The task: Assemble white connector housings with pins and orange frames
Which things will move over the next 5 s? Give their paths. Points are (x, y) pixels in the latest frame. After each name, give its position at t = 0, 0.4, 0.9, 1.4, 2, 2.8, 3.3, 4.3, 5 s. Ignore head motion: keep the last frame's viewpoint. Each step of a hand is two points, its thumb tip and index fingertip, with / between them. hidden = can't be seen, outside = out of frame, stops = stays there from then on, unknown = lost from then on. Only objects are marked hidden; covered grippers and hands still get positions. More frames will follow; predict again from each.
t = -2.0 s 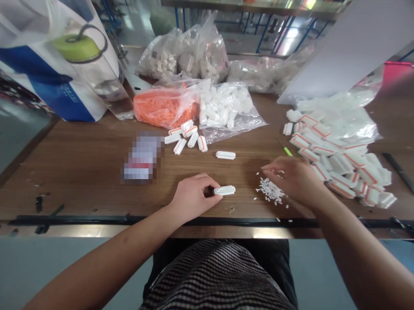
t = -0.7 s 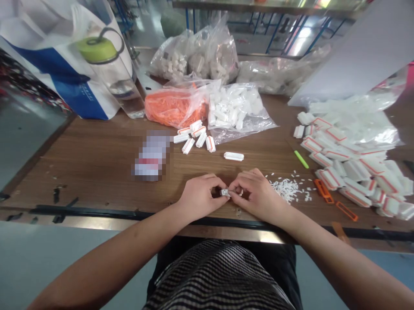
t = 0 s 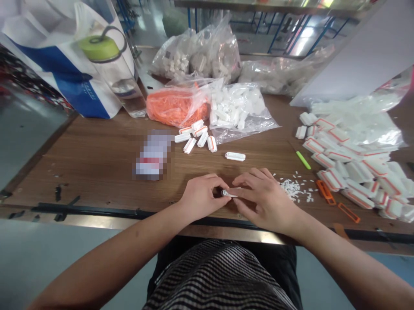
right hand: (238, 196)/(229, 194) (238, 197)/(226, 195) (237, 196)/(227, 194) (276, 169)/(273, 175) (257, 180)/(257, 185) (235, 192)/(233, 195) (272, 173)/(269, 178) stops

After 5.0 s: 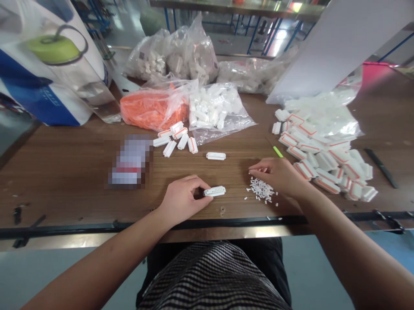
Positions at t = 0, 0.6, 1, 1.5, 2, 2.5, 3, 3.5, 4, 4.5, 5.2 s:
right hand: (252, 171)/(250, 174) (231, 180)/(232, 186) (219, 188)/(220, 195) (217, 193)/(218, 195) (278, 163)/(274, 163) (277, 165)/(276, 168) (218, 191)/(219, 196) (218, 189)/(219, 195) (219, 194)/(220, 199) unknown

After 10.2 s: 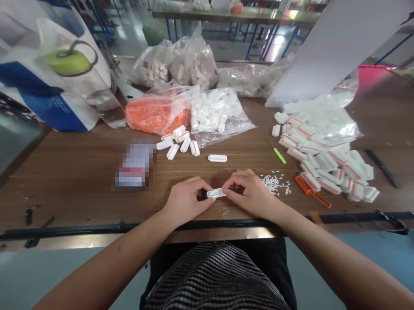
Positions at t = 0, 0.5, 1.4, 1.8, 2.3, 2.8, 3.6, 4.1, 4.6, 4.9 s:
left hand: (211, 197)/(212, 194) (212, 197)/(212, 194) (210, 196)/(211, 194) (211, 196)/(212, 193) (221, 199)/(223, 187) (223, 196)/(223, 190) stops
right hand: (224, 189)/(227, 195) (222, 189)/(224, 194) (268, 169)/(265, 172) (278, 169)/(279, 175) (279, 170)/(277, 174) (278, 169)/(277, 173) (227, 188)/(230, 195) (229, 192)/(226, 194) (289, 178)/(285, 180) (288, 179)/(287, 184)

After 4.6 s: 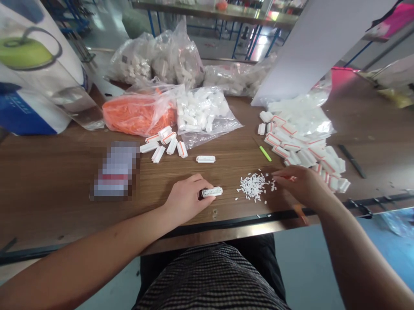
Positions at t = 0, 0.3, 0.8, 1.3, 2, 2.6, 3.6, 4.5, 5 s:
right hand: (275, 176)/(271, 178) (274, 177)/(274, 182) (278, 178)/(275, 180) (277, 180)/(277, 183) (226, 189)/(226, 194) (221, 189)/(222, 196) (263, 167)/(261, 170) stops

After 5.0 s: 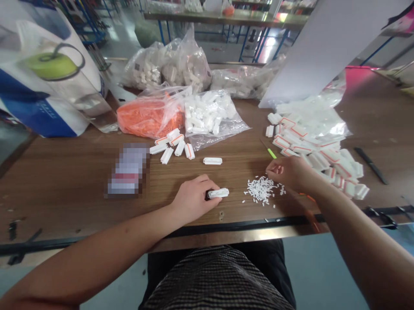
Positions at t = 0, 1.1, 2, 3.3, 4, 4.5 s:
right hand: (271, 172)/(270, 175) (273, 173)/(271, 175) (225, 191)/(227, 196) (275, 175)/(276, 181) (283, 174)/(282, 180) (275, 176)/(275, 180)

